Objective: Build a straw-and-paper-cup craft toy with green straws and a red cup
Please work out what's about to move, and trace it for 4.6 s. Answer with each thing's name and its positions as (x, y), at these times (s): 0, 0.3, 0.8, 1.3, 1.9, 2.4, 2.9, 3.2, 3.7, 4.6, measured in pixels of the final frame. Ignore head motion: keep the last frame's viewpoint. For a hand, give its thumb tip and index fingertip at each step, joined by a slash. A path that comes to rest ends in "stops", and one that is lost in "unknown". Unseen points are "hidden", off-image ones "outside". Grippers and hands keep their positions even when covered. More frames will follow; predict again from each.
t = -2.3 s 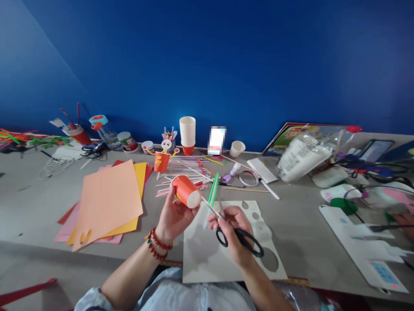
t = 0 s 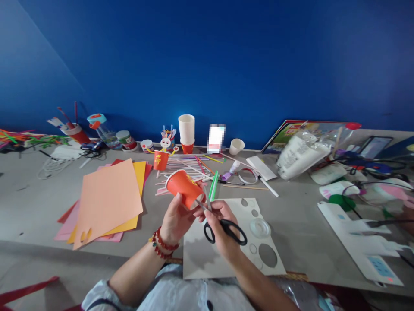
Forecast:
red paper cup with yellow lettering: (185, 189) (188, 190) (190, 191) (194, 186) (193, 188) (192, 189) (192, 189) (191, 188) (190, 189) (190, 192)
left hand: (182, 190)/(198, 186) (186, 187)/(194, 193) (188, 188)/(200, 186) (183, 189)/(198, 187) (189, 190)/(202, 191) (191, 192)/(200, 193) (192, 193)/(202, 195) (187, 190)/(198, 191) (191, 193)/(198, 201) (192, 193)/(204, 192)
right hand: (207, 211)/(204, 211) (204, 218)/(192, 215) (210, 213)/(205, 210) (211, 210)/(209, 211) (214, 202)/(215, 205) (212, 203)/(211, 206) (212, 200)/(213, 205) (209, 206)/(208, 209) (210, 202)/(210, 207) (211, 204)/(212, 209)

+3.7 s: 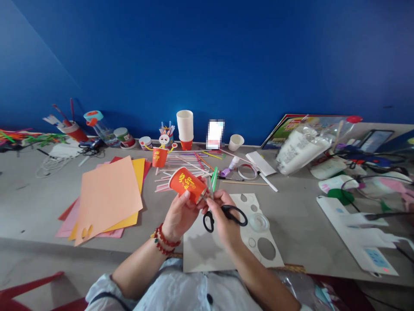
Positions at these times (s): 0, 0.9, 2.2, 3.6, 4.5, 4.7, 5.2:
red paper cup with yellow lettering: (188, 186) (189, 188) (191, 193) (194, 194) (192, 191) (192, 192) (186, 188)
black-handled scissors: (216, 209) (216, 209) (217, 217) (219, 212) (218, 215) (217, 217) (223, 221)
left hand: (190, 189)/(197, 197) (190, 190)/(203, 188) (193, 199)/(203, 197) (200, 201)/(203, 199) (190, 196)/(200, 198) (192, 195)/(199, 202) (181, 185)/(194, 186)
right hand: (209, 198)/(209, 202) (210, 200)/(211, 205) (209, 208)/(211, 213) (214, 202)/(215, 209) (211, 204)/(211, 210) (209, 205)/(209, 211) (214, 207)/(213, 214)

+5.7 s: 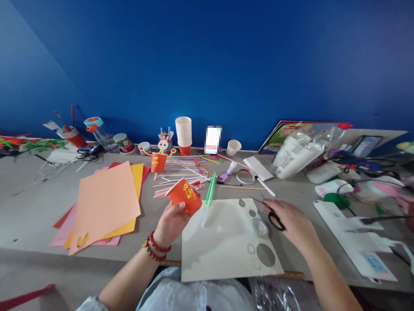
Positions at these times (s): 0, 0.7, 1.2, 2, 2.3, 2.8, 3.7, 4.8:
red paper cup with yellow lettering: (185, 197) (190, 212) (195, 210) (194, 210) (199, 215) (204, 220) (209, 219) (208, 218)
green and white straw bundle: (210, 193) (210, 193) (210, 193) (212, 179) (214, 178) (217, 181) (249, 196) (227, 208)
left hand: (184, 202)/(189, 190) (195, 225)/(195, 206) (198, 218)/(198, 200) (193, 220)/(199, 202) (199, 228)/(206, 204) (207, 241)/(209, 209) (205, 233)/(209, 203) (206, 232)/(209, 202)
right hand: (272, 211)/(261, 203) (280, 207)/(263, 200) (218, 192)/(219, 195) (210, 187)/(215, 188) (211, 192)/(217, 191) (209, 198)/(212, 199) (229, 207)/(225, 205) (213, 215)/(209, 214)

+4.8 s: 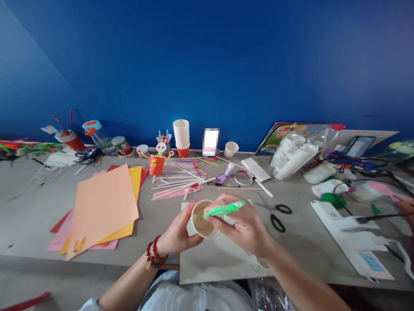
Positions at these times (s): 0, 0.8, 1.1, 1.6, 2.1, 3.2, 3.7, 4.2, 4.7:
red paper cup with yellow lettering: (206, 219) (206, 218) (206, 218) (206, 218) (204, 215) (206, 219) (198, 225) (202, 220) (202, 221)
green and white straw bundle: (224, 209) (225, 197) (220, 202) (221, 201) (219, 212) (217, 206) (216, 206) (215, 208) (220, 214)
left hand: (204, 234)/(207, 204) (204, 233)/(207, 202) (205, 233)/(207, 202) (204, 231)/(206, 202) (204, 230)/(204, 200) (208, 239)/(205, 204) (201, 250)/(198, 207) (211, 246)/(198, 203) (205, 241)/(195, 203)
right hand: (210, 216)/(206, 215) (210, 208)/(212, 210) (207, 209)/(210, 212) (207, 213)/(209, 212) (207, 212)/(207, 216) (214, 208)/(212, 205) (214, 210)/(214, 214) (213, 212)/(210, 213) (215, 216)/(213, 217)

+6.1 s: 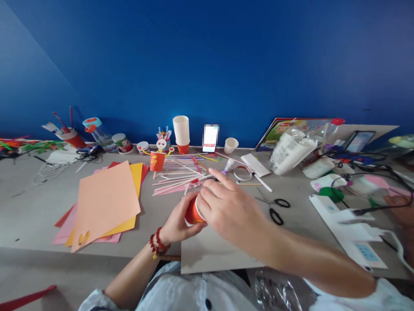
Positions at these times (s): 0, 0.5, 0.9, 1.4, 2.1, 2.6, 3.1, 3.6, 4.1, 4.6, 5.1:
red paper cup with yellow lettering: (195, 212) (193, 205) (194, 204) (193, 205) (192, 205) (193, 205) (194, 206) (195, 207) (192, 208) (185, 204) (186, 207)
green and white straw bundle: (228, 195) (242, 189) (242, 188) (239, 186) (236, 182) (236, 180) (241, 180) (240, 178) (234, 178) (220, 179) (219, 179)
left hand: (204, 225)/(199, 193) (200, 221)/(192, 188) (198, 220)/(189, 188) (200, 222)/(190, 186) (200, 222)/(190, 187) (202, 222)/(192, 186) (205, 225)/(194, 186) (201, 226)/(195, 188) (186, 213)/(188, 189) (185, 211)/(183, 186) (185, 207)/(185, 186)
right hand: (204, 202)/(200, 202) (202, 197)/(195, 197) (202, 197)/(192, 196) (200, 196)/(196, 199) (198, 196)/(196, 202) (200, 195)/(196, 200) (201, 192)/(200, 199) (198, 193)/(198, 200) (196, 195)/(196, 203) (186, 197)/(190, 202) (186, 194)/(188, 199)

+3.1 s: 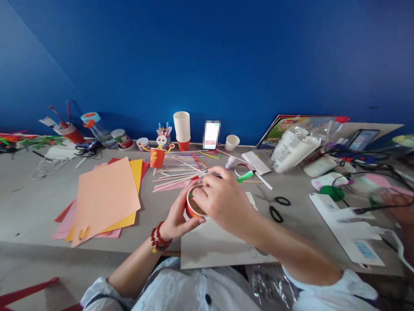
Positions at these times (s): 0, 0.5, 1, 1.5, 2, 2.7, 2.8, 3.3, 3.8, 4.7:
red paper cup with yellow lettering: (195, 204) (195, 205) (192, 206) (185, 201) (187, 204) (185, 202) (185, 203) (184, 204) (181, 200) (185, 204)
green and white straw bundle: (243, 178) (241, 176) (235, 176) (221, 176) (220, 177) (222, 180) (223, 179) (218, 178) (218, 178) (194, 188)
left hand: (205, 223)/(195, 184) (201, 223)/(195, 185) (186, 211)/(189, 186) (185, 208)/(183, 183) (185, 204)/(185, 184) (180, 202)/(182, 185) (179, 203)/(181, 186) (176, 203)/(178, 188) (183, 206)/(183, 188) (178, 193)/(184, 184)
right hand: (202, 190)/(201, 197) (199, 191)/(198, 198) (197, 193)/(196, 200) (186, 194)/(190, 200) (186, 192)/(189, 197) (187, 189)/(188, 194) (185, 187)/(186, 193) (182, 187)/(183, 195) (181, 194)/(183, 198) (198, 172)/(194, 165)

